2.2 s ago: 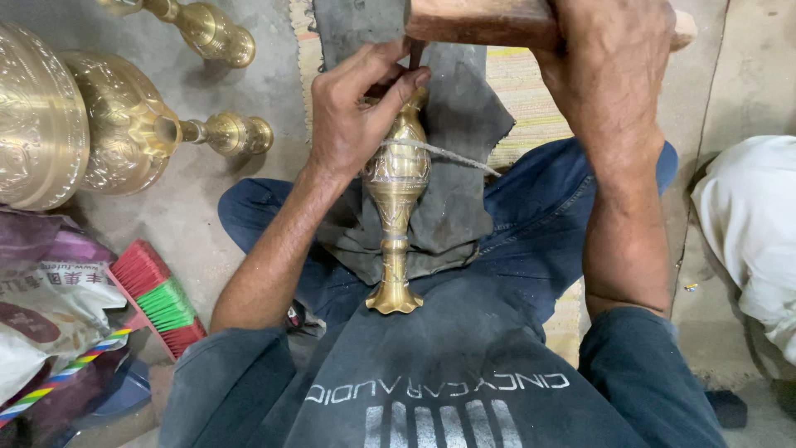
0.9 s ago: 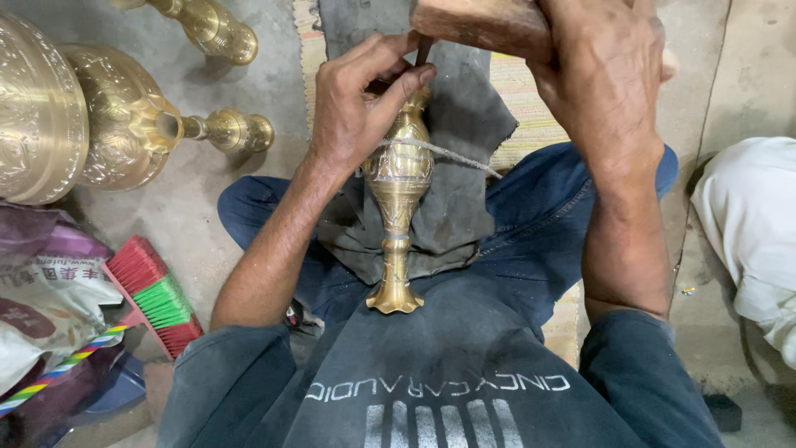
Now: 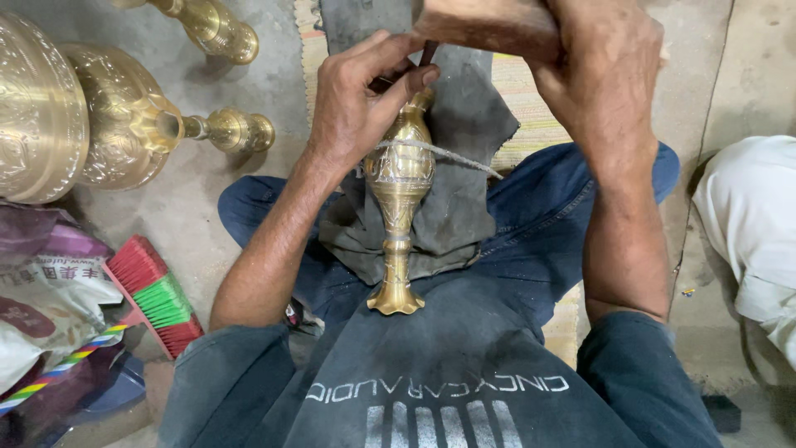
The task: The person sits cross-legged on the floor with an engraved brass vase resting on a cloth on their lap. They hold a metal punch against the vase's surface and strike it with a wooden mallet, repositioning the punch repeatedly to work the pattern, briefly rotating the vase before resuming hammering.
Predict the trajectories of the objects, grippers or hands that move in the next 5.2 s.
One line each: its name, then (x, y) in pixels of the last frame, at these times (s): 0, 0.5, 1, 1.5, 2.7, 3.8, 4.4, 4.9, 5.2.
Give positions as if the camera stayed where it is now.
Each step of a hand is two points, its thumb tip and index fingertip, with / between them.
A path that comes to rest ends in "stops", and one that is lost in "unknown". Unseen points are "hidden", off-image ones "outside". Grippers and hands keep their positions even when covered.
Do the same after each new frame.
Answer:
dark metal punch: (425, 57) (431, 49) (431, 50) (428, 55) (382, 22) (414, 74) stops
wooden block mallet: (532, 27) (546, 18) (556, 26) (526, 35) (481, 33) (525, 30) (547, 29) (546, 34) (553, 30)
left hand: (430, 76)/(427, 41) (433, 75)/(428, 40) (431, 75)/(428, 38) (431, 74)/(428, 37) (391, 54)/(392, 18) (425, 93)/(413, 60) stops
right hand: (538, 41)/(559, 25) (538, 44)/(559, 23) (525, 42)/(558, 32) (541, 60)/(547, 17) (475, 63)/(481, 12) (532, 56)/(540, 6) (577, 61)/(570, 17) (558, 57)/(561, 17) (563, 58)/(564, 21)

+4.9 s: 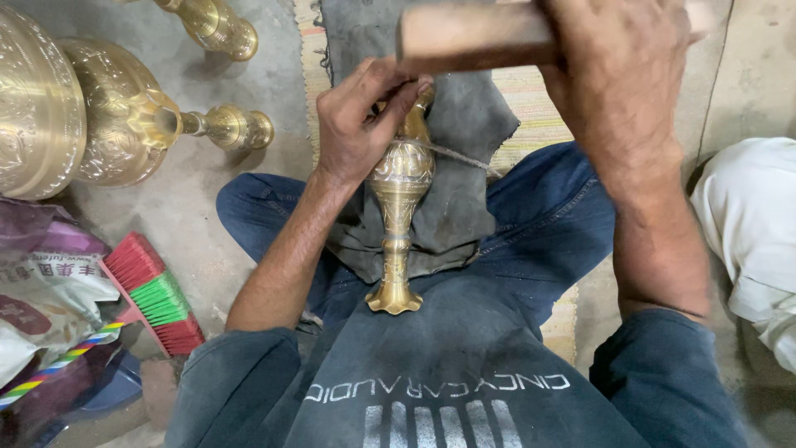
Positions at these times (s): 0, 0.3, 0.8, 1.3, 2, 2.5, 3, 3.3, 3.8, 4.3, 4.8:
dark metal punch: (412, 77) (413, 76) (412, 68) (411, 75) (409, 70) (408, 60) (410, 64) (410, 62) (413, 56) (412, 63) (413, 54)
wooden block mallet: (547, 32) (555, 29) (540, 24) (555, 30) (547, 27) (542, 16) (540, 26) (555, 20) (535, 12) (546, 18) (528, 14)
left hand: (423, 88)/(411, 55) (423, 88)/(411, 55) (421, 87)/(411, 50) (419, 84)/(403, 58) (421, 85)/(411, 49) (420, 80)/(410, 48) (420, 83)/(409, 48) (421, 78)/(409, 39) (423, 80)/(407, 56) (424, 77)/(412, 46) (423, 76)/(412, 39)
right hand: (559, 56)/(563, 15) (564, 57)/(565, 20) (557, 52)/(567, 22) (559, 56)/(562, 16) (561, 52)/(557, 14) (562, 47)/(566, 17) (548, 47)/(561, 16) (554, 41)/(562, 11) (556, 40)/(562, 11) (540, 27)/(554, 10) (537, 32)/(551, 8)

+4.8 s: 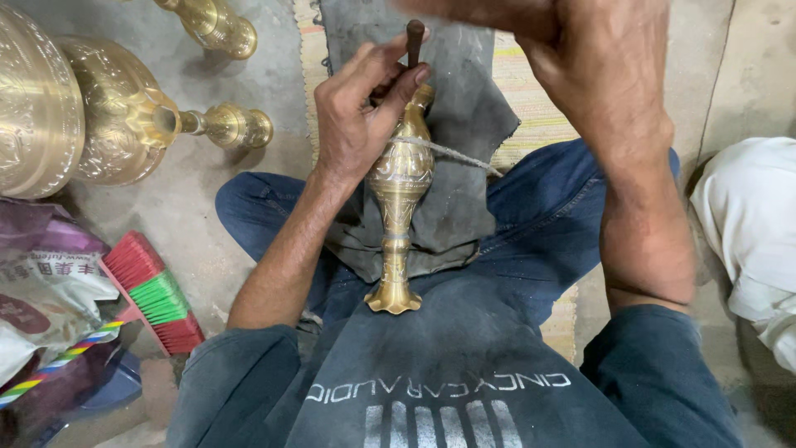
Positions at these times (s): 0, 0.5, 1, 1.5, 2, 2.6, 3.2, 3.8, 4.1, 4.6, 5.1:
wooden block mallet: (529, 12) (548, 11) (531, 14) (531, 9) outside (525, 12) (547, 4) (520, 4) (554, 6) (517, 17) (512, 13)
right hand: (538, 30)/(551, 6) (530, 23)/(556, 15) (546, 40)/(561, 18) (544, 32)/(564, 4) outside/(577, 2) (528, 20)/(556, 10) (546, 28)/(558, 5) (532, 14)/outside (535, 22)/(557, 5) (534, 30)/(550, 8) (518, 26)/(543, 9)

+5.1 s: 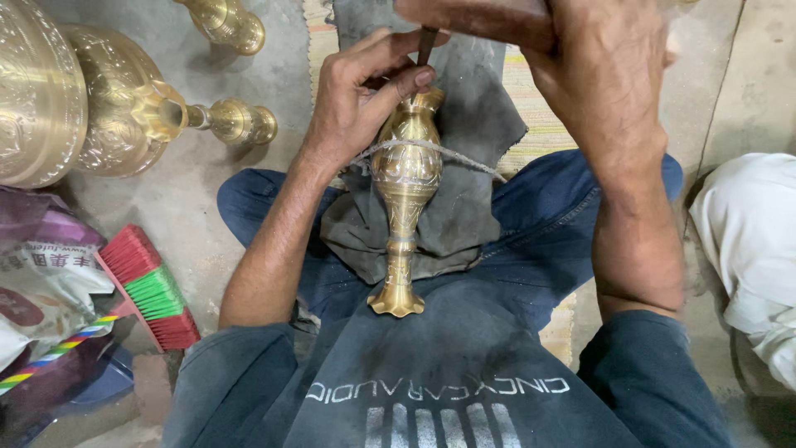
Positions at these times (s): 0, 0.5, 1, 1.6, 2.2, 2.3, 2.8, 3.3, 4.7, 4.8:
dark metal punch: (424, 52) (383, 49) (344, 46) (409, 67) (417, 75) (418, 76) (417, 73) stops
wooden block mallet: (522, 21) (465, 39) (442, 74) (523, 49) (559, 36) (554, 35) (570, 40) (563, 28) (551, 24) (564, 33)
left hand: (429, 75)/(436, 37) (386, 61)/(377, 39) (367, 73)/(355, 41) (424, 86)/(413, 50) (429, 93)/(419, 64) (429, 93)/(418, 63) (429, 91)/(418, 66) (427, 87)/(416, 52) (426, 88)/(411, 55) (425, 86)/(407, 60)
right hand: (527, 34)/(554, 18) (467, 68)/(474, 24) (425, 105)/(435, 80) (527, 74)/(535, 27) (584, 53)/(579, 18) (579, 58)/(578, 24) (577, 70)/(572, 25) (573, 57)/(573, 17) (564, 61)/(572, 31) (570, 62)/(567, 29)

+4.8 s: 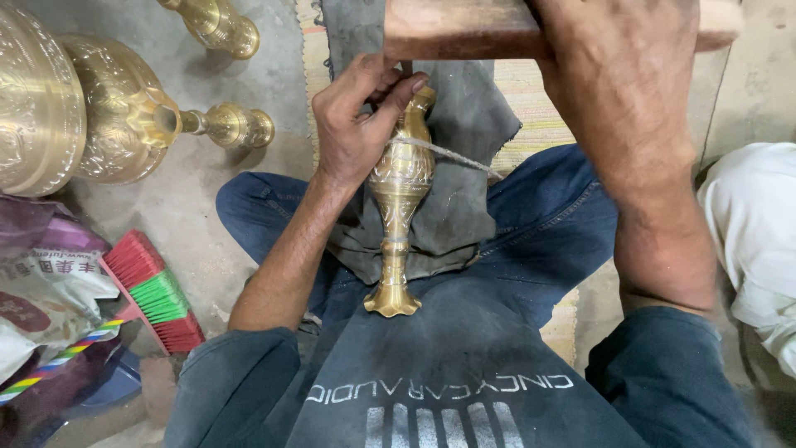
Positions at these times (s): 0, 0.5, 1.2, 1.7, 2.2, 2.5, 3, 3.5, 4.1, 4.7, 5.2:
dark metal punch: (407, 68) (404, 64) (407, 58) (406, 56) (408, 61) (409, 58) (411, 55) (412, 48) (415, 51) (416, 50) (406, 53)
wooden block mallet: (557, 26) (547, 21) (537, 12) (607, 9) (544, 15) (557, 22) (554, 18) (542, 13) (531, 17) (528, 20) (552, 0)
left hand: (418, 84)/(399, 59) (419, 82)/(406, 53) (421, 82)/(406, 57) (421, 80)/(412, 35) (422, 77)/(411, 36) (421, 76)/(410, 38) (421, 75)/(413, 35) (422, 73)/(417, 31) (425, 76)/(417, 34) (422, 72)/(416, 35) (420, 76)/(411, 33)
right hand: (564, 56)/(559, 22) (562, 47)/(563, 17) (560, 34)/(563, 10) (552, 2)/(560, 16) (552, 12)/(564, 8) (547, 27)/(567, 19) (558, 34)/(569, 11) (534, 23)/(565, 20) (543, 37)/(560, 15) (558, 44)/(571, 22) (564, 8)/outside

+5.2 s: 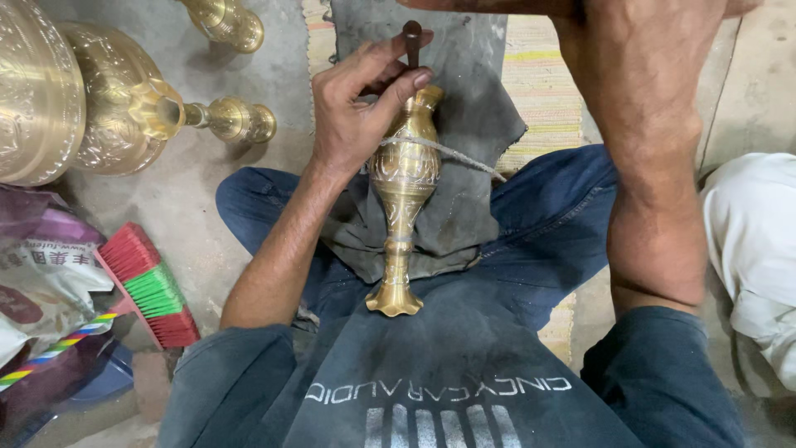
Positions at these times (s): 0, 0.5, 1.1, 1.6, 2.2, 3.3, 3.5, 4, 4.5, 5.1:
wooden block mallet: (560, 5) (555, 9) (548, 15) (550, 14) (542, 14) (535, 15) (539, 15) (546, 17) (534, 23) (442, 59)
left hand: (426, 76)/(418, 33) (423, 71)/(417, 30) (422, 74)/(414, 32) (423, 70)/(421, 29) (423, 72)/(421, 30) (423, 73)/(424, 33) (422, 74)/(421, 37) (424, 78)/(423, 40) (421, 76)/(423, 41) (392, 17)/outside

